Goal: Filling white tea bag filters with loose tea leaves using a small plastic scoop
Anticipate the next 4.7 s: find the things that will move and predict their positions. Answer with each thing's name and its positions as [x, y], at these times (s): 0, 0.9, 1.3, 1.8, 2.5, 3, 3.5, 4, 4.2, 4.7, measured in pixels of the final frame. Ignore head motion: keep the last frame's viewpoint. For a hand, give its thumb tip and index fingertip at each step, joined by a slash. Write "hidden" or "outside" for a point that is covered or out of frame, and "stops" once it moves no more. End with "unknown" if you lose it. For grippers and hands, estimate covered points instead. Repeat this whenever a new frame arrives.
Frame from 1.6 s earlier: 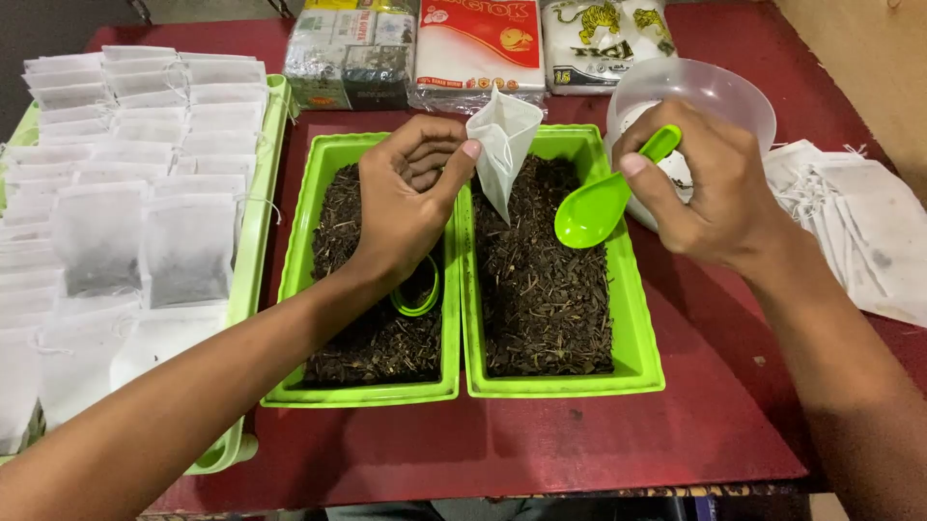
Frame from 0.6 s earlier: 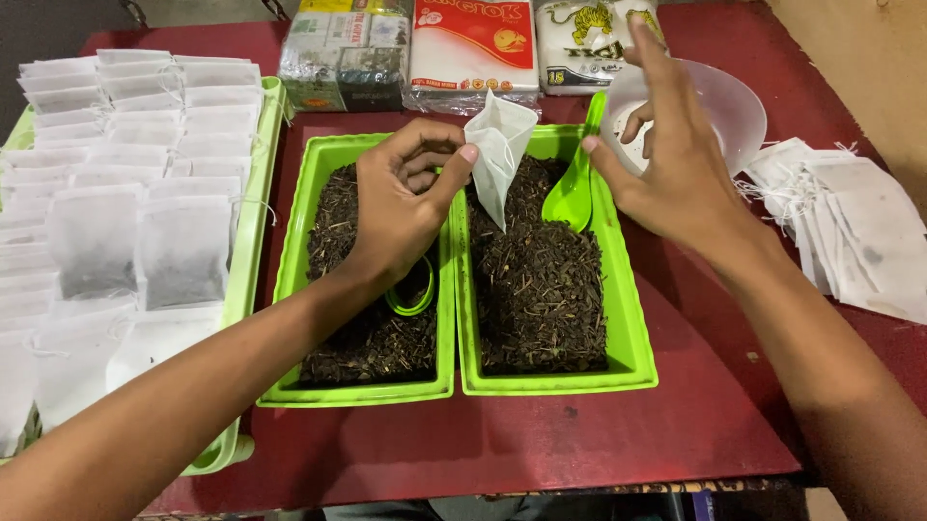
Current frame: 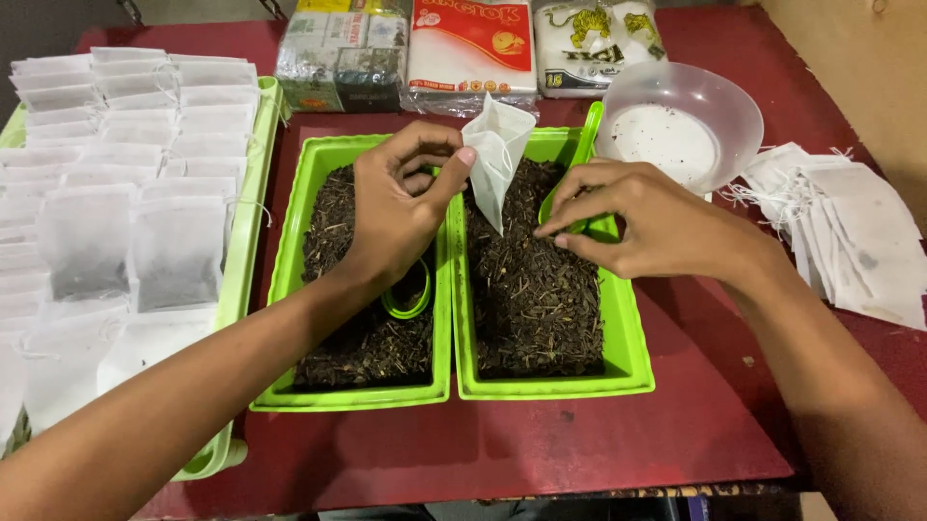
white tea bag filter: [495, 156] [495, 155] [507, 149] [530, 175] [534, 140] [536, 127] [551, 99] [538, 90] [530, 112] [535, 148]
left hand: [473, 154]/[472, 150] [471, 155]/[472, 148] [479, 156]/[479, 146] [506, 183]/[504, 164] [480, 142]/[505, 146] [519, 197]/[516, 171] [500, 170]/[488, 142] [474, 149]/[472, 145] [502, 174]/[497, 154] [512, 200]/[509, 175]
right hand: [563, 248]/[539, 237] [570, 219]/[562, 217] [590, 133]/[594, 129] [575, 141]/[576, 117] [562, 160]/[559, 150] [551, 189]/[535, 160] [552, 173]/[567, 159] [562, 162]/[557, 161] [559, 169]/[561, 163] [549, 197]/[536, 173]

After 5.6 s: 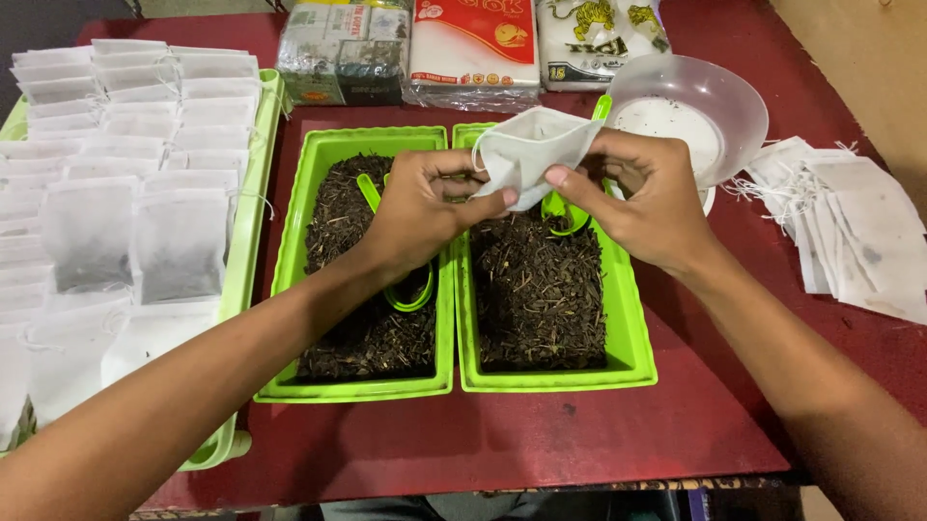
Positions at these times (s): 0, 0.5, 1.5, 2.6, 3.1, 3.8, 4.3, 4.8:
white tea bag filter: [533, 153] [529, 158] [532, 160] [511, 158] [514, 158] [513, 160] [506, 167] [512, 156]
green plastic scoop: [569, 207] [569, 207] [569, 207] [574, 180] [574, 179] [588, 160] [593, 155] [587, 165]
left hand: [521, 198]/[517, 176] [530, 212]/[532, 190] [509, 181]/[508, 166] [493, 158]/[490, 145] [498, 156]/[494, 141] [491, 155]/[492, 146] [493, 158]/[488, 155] [491, 152]/[489, 135]
right hand: [552, 176]/[547, 158] [550, 171]/[547, 170] [568, 167]/[573, 140] [555, 190]/[585, 135] [576, 170]/[576, 141] [595, 131]/[599, 122] [603, 125]/[605, 109] [592, 136]/[602, 135]

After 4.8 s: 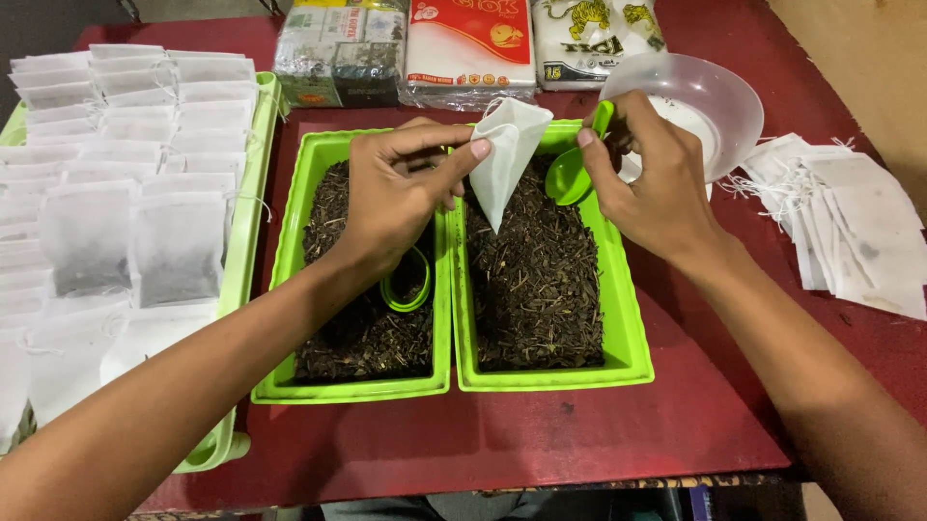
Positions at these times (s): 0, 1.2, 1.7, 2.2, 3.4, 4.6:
white tea bag filter: [505, 156] [503, 160] [506, 161] [510, 171] [511, 177] [503, 169]
green plastic scoop: [578, 164] [577, 154] [600, 131] [643, 86] [594, 126] [570, 156]
left hand: [484, 153]/[482, 136] [481, 152]/[484, 140] [483, 154]/[485, 141] [493, 164]/[492, 149] [495, 164]/[495, 155] [480, 154]/[482, 142]
right hand: [585, 136]/[595, 135] [591, 124]/[602, 115] [620, 97]/[636, 96] [692, 59]/[716, 62] [616, 154]/[653, 154] [572, 148]/[576, 128]

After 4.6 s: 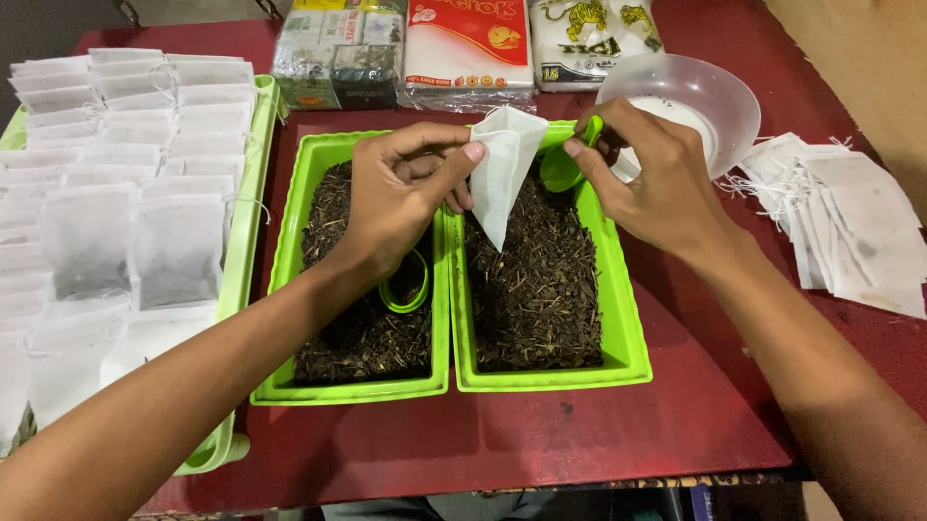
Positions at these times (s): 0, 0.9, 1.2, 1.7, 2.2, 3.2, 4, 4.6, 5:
green plastic scoop: [569, 156] [596, 127] [633, 91] [631, 105] [593, 125] [578, 157] [589, 145] [652, 80] [629, 70]
left hand: [480, 155]/[482, 143] [479, 155]/[486, 143] [487, 162]/[489, 147] [492, 166]/[495, 151] [489, 162]/[491, 147] [488, 158]/[490, 147] [481, 151]/[490, 136] [495, 159]/[498, 141] [500, 162]/[502, 145]
right hand: [572, 148]/[575, 128] [611, 99]/[622, 91] [665, 59]/[684, 60] [671, 104]/[702, 105] [612, 150]/[644, 149] [592, 131]/[599, 112] [605, 118]/[614, 101] [699, 23]/[720, 23] [673, 7]/outside

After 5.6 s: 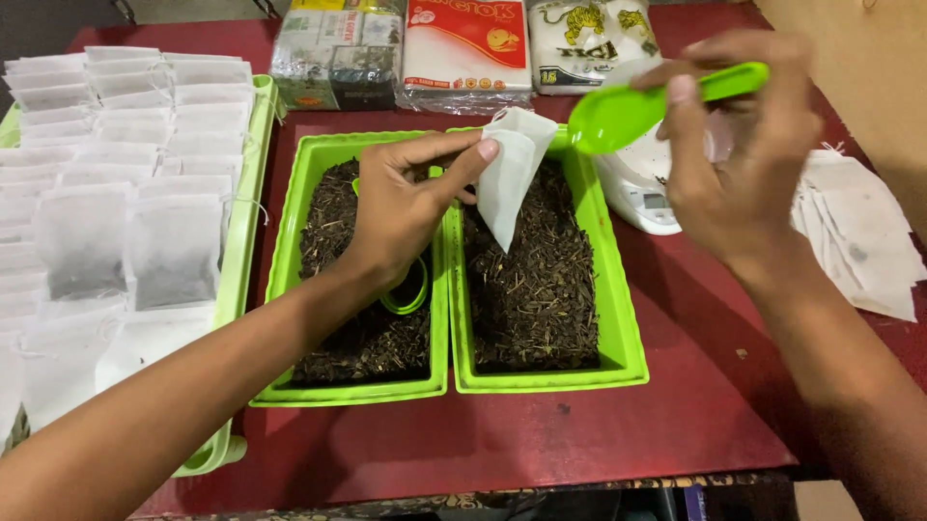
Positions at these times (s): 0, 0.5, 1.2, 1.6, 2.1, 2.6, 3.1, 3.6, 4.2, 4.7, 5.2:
white tea bag filter: [511, 172] [506, 172] [494, 167] [496, 167] [514, 182] [524, 200] [517, 184] [483, 179] [507, 188] [545, 94] [538, 100]
green plastic scoop: [652, 106] [578, 155] [568, 152] [585, 150] [640, 114] [609, 148] [610, 139] [575, 180] [559, 189] stops
left hand: [491, 155]/[492, 136] [485, 151]/[487, 134] [466, 148]/[474, 135] [471, 152]/[480, 140] [496, 169]/[495, 153] [512, 179]/[511, 160] [492, 168]/[495, 152] [463, 157]/[466, 143] [499, 160]/[510, 155] [509, 143]/[525, 132] [518, 161]/[520, 122]
right hand: [682, 70]/[699, 60] [589, 146]/[585, 125] [581, 142]/[584, 132] [601, 131]/[613, 121] [683, 93]/[706, 94] [633, 176]/[677, 171] [637, 176]/[652, 185] [581, 158]/[590, 108] [551, 221]/[553, 160] [554, 154]/[550, 139] [554, 149]/[545, 152]

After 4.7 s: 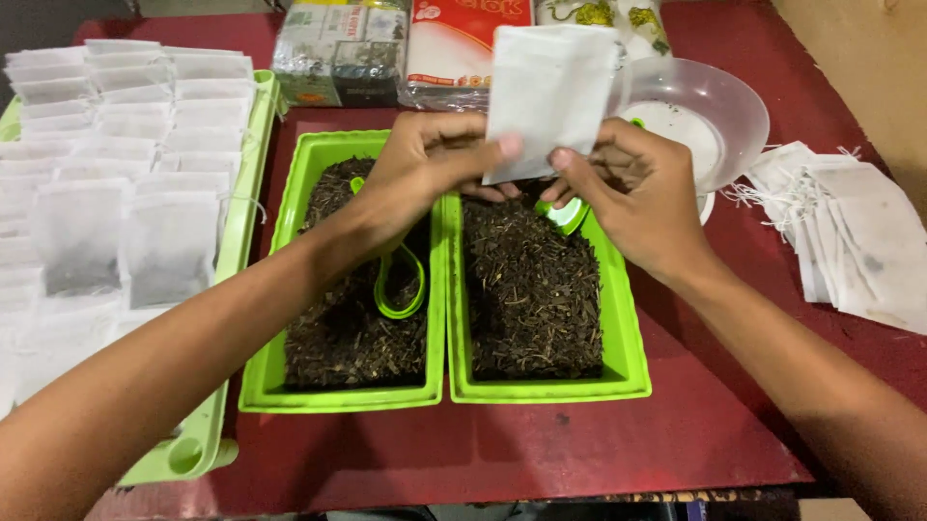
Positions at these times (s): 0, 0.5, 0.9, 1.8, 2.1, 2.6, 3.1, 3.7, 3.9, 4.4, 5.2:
white tea bag filter: [549, 101] [542, 107] [552, 118] [555, 115] [573, 133] [573, 128] [570, 120] [566, 125] [565, 133] [570, 127] [578, 185]
left hand: [511, 153]/[528, 140] [520, 169]/[524, 129] [527, 179]/[530, 173] [528, 191]/[528, 165] [533, 183]/[532, 168] [531, 200]/[534, 156] [530, 185]/[535, 168] [529, 192]/[534, 186] [531, 189]/[533, 176] [524, 178]/[536, 166] [527, 199]/[538, 162]
right hand: [558, 163]/[554, 148] [558, 157]/[549, 160] [560, 165]/[555, 163] [561, 192]/[565, 161] [567, 189]/[564, 158] [574, 178]/[567, 160] [568, 183]/[560, 158] [573, 189]/[560, 169] [562, 197]/[562, 156] [569, 187]/[567, 156] [578, 203]/[571, 150]

